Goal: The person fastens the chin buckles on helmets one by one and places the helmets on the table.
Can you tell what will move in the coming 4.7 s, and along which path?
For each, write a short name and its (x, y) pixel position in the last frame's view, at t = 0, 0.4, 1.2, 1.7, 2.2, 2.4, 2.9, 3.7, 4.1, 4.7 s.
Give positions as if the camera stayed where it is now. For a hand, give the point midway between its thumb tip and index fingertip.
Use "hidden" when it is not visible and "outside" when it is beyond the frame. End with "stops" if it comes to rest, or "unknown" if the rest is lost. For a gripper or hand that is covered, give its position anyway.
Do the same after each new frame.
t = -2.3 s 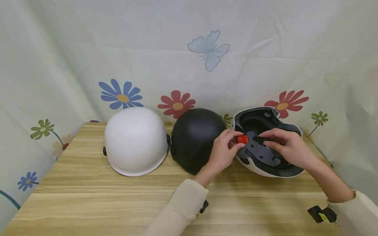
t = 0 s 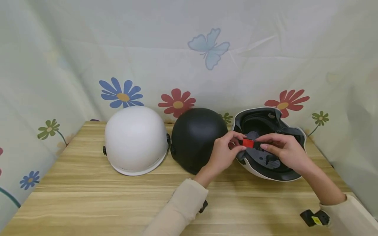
left hand: (240, 143) (239, 141) (239, 140) (238, 140) (238, 139) (238, 139) (238, 137) (241, 137) (239, 141) (234, 148)
right hand: (253, 143) (253, 142) (253, 145) (252, 144) (251, 145) (251, 144) (250, 143) (249, 141) (252, 145) (259, 162)

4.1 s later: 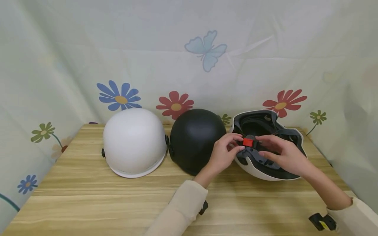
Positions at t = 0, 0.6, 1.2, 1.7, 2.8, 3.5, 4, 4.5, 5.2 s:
left hand: (239, 143) (234, 150) (233, 154) (233, 158) (232, 153) stops
right hand: (252, 146) (259, 164) (263, 173) (260, 170) (256, 155) (273, 134) (279, 131) (280, 131) (283, 136)

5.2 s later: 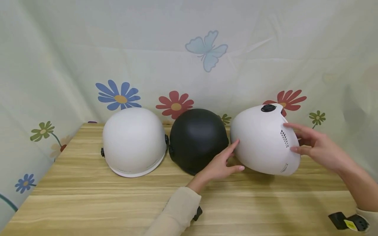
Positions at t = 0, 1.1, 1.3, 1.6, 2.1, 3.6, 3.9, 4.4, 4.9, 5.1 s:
white helmet with red chin buckle: (265, 140) (273, 140) (273, 140) (274, 141) (275, 142) (267, 143) (267, 145) (267, 148) stops
right hand: (281, 135) (297, 134) (299, 135) (304, 137) (306, 141) (295, 152) (293, 152) (289, 149) (286, 151) (286, 152)

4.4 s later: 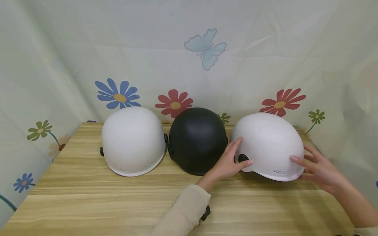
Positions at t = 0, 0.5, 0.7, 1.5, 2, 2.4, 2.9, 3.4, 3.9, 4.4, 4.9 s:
right hand: (289, 148) (286, 150) (286, 150) (283, 150) (277, 147) (276, 146) (276, 147) (273, 151) (263, 154) (255, 160) (253, 163)

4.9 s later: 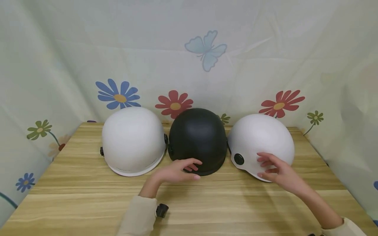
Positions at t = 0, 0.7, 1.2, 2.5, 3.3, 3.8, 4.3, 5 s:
left hand: (196, 169) (172, 153) (171, 153) unknown
right hand: (252, 163) (249, 164) (243, 165) (223, 148) (219, 143) (220, 142) (219, 140) unknown

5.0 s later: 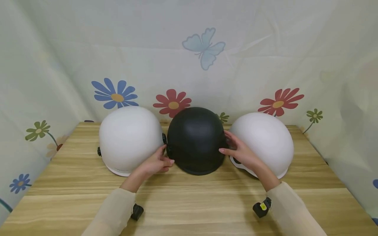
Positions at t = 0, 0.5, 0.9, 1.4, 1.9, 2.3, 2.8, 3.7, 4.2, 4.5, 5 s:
left hand: (167, 152) (167, 152) (166, 151) (165, 150) (167, 143) (170, 138) (171, 135) (171, 134) (170, 129) stops

